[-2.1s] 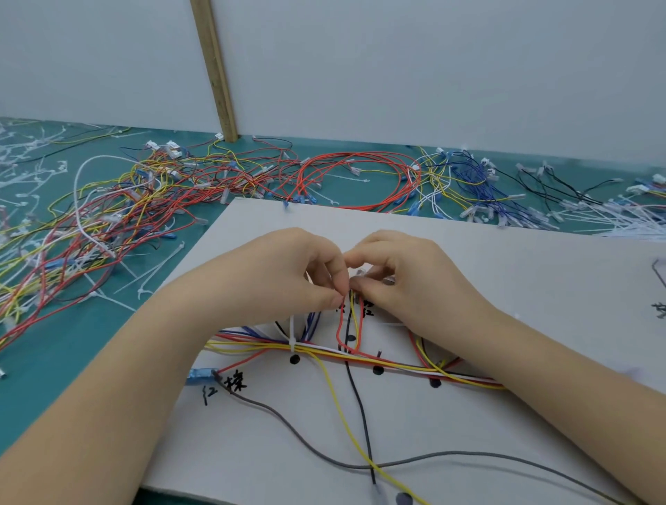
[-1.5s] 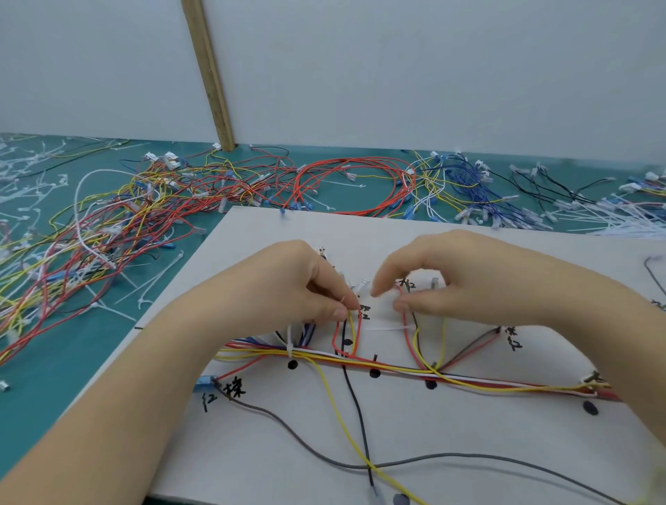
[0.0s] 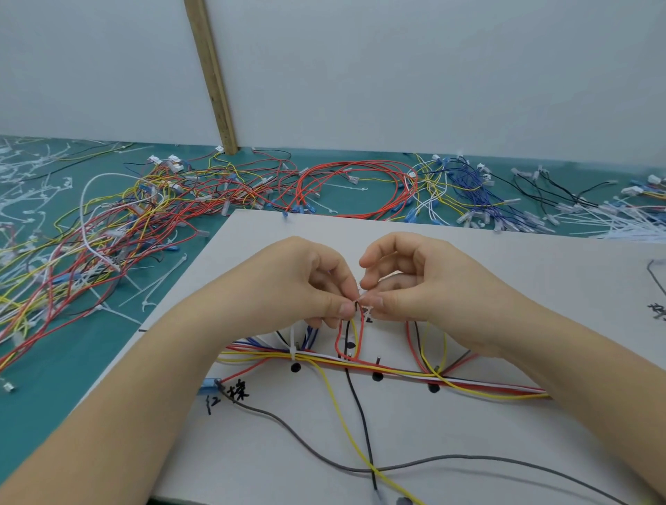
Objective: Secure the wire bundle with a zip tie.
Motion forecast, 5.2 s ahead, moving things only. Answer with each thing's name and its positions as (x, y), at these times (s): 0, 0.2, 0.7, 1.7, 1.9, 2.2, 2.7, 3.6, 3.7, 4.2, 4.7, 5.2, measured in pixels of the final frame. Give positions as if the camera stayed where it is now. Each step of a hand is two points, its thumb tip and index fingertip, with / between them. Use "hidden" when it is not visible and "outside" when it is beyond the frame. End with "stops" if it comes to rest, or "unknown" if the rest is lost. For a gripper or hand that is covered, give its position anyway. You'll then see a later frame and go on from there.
white zip tie: (363, 308) (364, 304) (363, 303) (356, 304) (359, 310) (352, 314) (346, 327) (341, 330) (345, 329) (338, 323) (344, 319) (344, 319)
left hand: (355, 310)/(358, 301) (358, 310)/(363, 305) (353, 306)/(357, 306) (358, 307)/(354, 308) (361, 316)/(353, 317) (343, 323)/(339, 329) (336, 332)/(336, 332) (342, 326)/(341, 333) (341, 318)/(340, 329) (330, 303)/(326, 328) (340, 282)/(335, 310) (336, 285)/(312, 306)
right hand: (359, 305)/(358, 271) (363, 304)/(358, 274) (360, 304)/(359, 272) (362, 299)/(367, 285) (363, 294)/(363, 289) (370, 288)/(369, 289) (352, 346)/(357, 343) (340, 331)/(335, 337) (350, 309)/(345, 315) (335, 327)/(336, 338) (340, 333)/(346, 342) (340, 330)/(349, 338)

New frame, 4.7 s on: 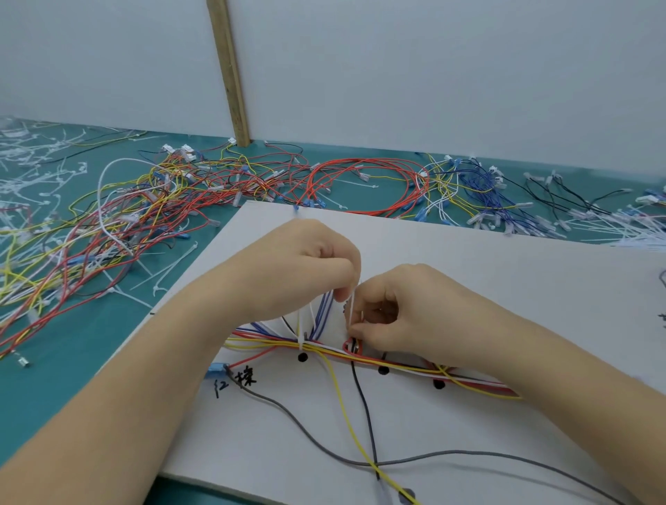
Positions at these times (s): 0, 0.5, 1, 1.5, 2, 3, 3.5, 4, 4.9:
white zip tie: (352, 312) (352, 312) (355, 325) (358, 330) stops
white zip tie: hidden hidden hidden hidden hidden (631, 206) (523, 177) (406, 325) (436, 276)
left hand: (350, 275)/(343, 303) (346, 278)/(321, 298) (366, 287)/(349, 302) (338, 190)/(362, 164) (353, 210)/(370, 197) (370, 241)/(379, 257) (390, 249)/(411, 253) (407, 350)/(395, 350) (399, 383)/(383, 361)
right hand: (347, 326)/(353, 335) (347, 323)/(357, 331) (358, 317)/(391, 327) (562, 182)/(536, 181) (615, 244)/(601, 241) (638, 197)/(616, 192) (525, 175)/(532, 160) (405, 318)/(405, 305) (450, 264)/(446, 240)

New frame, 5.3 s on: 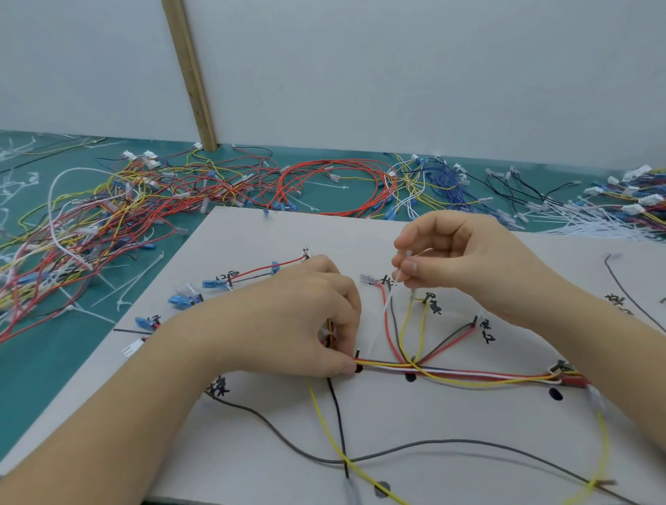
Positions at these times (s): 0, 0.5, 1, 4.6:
white zip tie: (394, 283) (382, 306) (369, 316) (365, 344)
left hand: (364, 367)/(351, 364) (361, 366)/(348, 365) (356, 331)/(341, 361) (398, 365)/(381, 334)
right hand: (396, 267)/(397, 251) (382, 298)/(376, 286) (371, 311)/(362, 289) (357, 331)/(361, 323)

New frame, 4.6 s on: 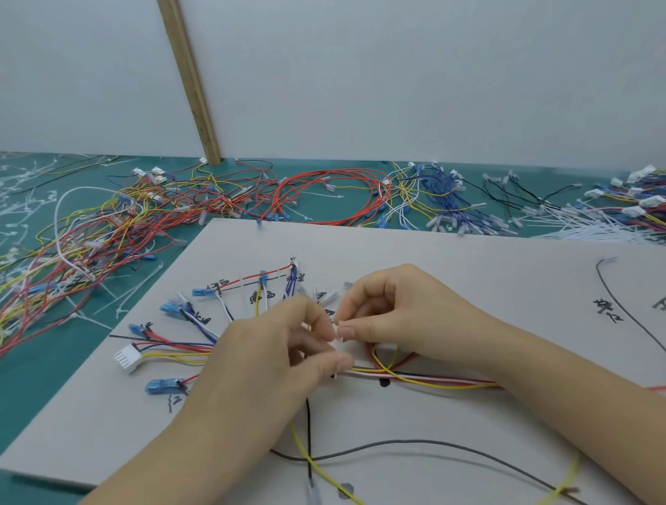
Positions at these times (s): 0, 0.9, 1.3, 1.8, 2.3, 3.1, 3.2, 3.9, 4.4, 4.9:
white zip tie: (337, 349) (331, 352) (331, 354) (336, 342) (341, 335) (338, 331) (336, 328) (337, 329) (337, 342) (337, 342)
left hand: (366, 370)/(350, 339) (349, 328)/(338, 339) (346, 328)/(339, 335) (348, 343)/(354, 337) (349, 350)/(343, 362) (337, 344)/(344, 360) (338, 345)/(345, 360) (342, 340)/(334, 354) (345, 221)/(397, 185) (334, 224)/(376, 212)
right hand: (333, 337)/(335, 329) (336, 323)/(331, 330) (338, 329)/(337, 331) (340, 305)/(340, 312) (348, 288)/(346, 297) (340, 287)/(341, 284) (337, 305)/(330, 286) (335, 314)/(339, 317) (548, 203)/(524, 208) (565, 226)/(554, 228)

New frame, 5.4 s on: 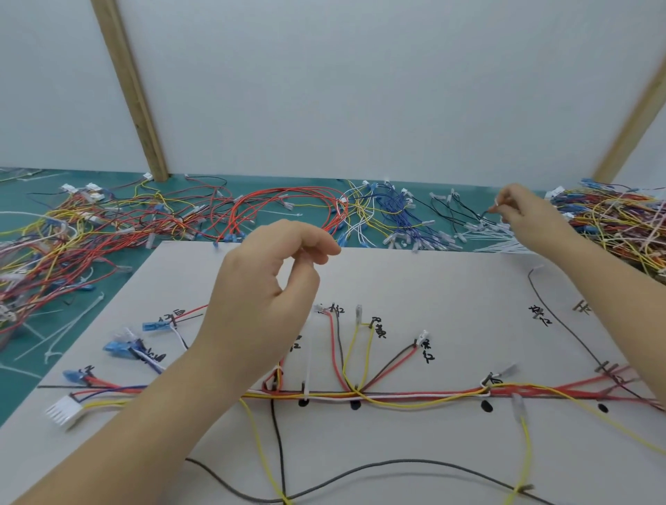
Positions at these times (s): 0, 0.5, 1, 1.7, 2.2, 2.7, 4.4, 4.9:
white zip tie: (501, 219) (482, 164) (376, 286) (363, 323) (361, 335) (366, 334) (355, 324) (355, 325)
left hand: (305, 258)/(348, 249) (368, 366)/(368, 359) (367, 384)/(361, 391) (358, 379)/(356, 386) (366, 398)/(359, 382) (369, 404)/(355, 390) unknown
right hand: (500, 202)/(496, 204) (481, 148)/(480, 131) (376, 295)/(355, 302) (351, 342)/(350, 336) (352, 355)/(349, 348) (354, 356)/(356, 347) (341, 338)/(355, 342) (339, 337)/(358, 342)

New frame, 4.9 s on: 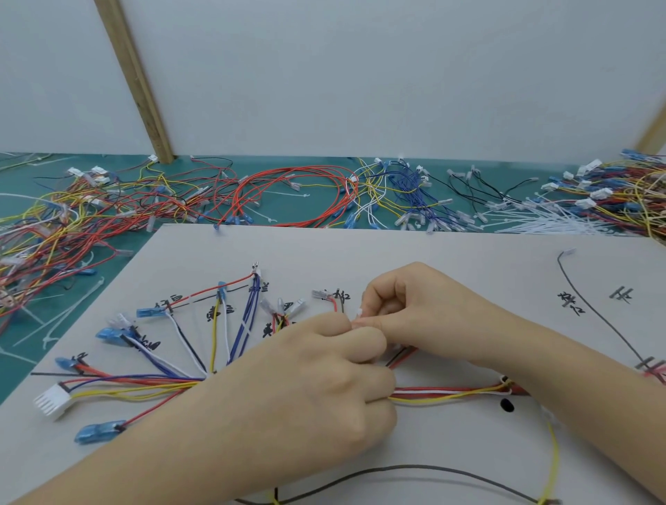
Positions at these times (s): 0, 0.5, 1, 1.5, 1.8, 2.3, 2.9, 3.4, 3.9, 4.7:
white zip tie: (359, 313) (358, 317) (357, 320) (367, 361) (371, 435) (399, 419) (395, 372) (352, 388) (354, 387) (365, 363)
right hand: (342, 326)/(363, 332) (347, 333)/(360, 340) (348, 335)/(364, 347) (347, 341)/(359, 355) (354, 355)/(367, 370) (370, 360)/(371, 370) (354, 364)/(349, 369) (357, 363)/(350, 366) (356, 365)/(356, 366) (360, 348)/(364, 354)

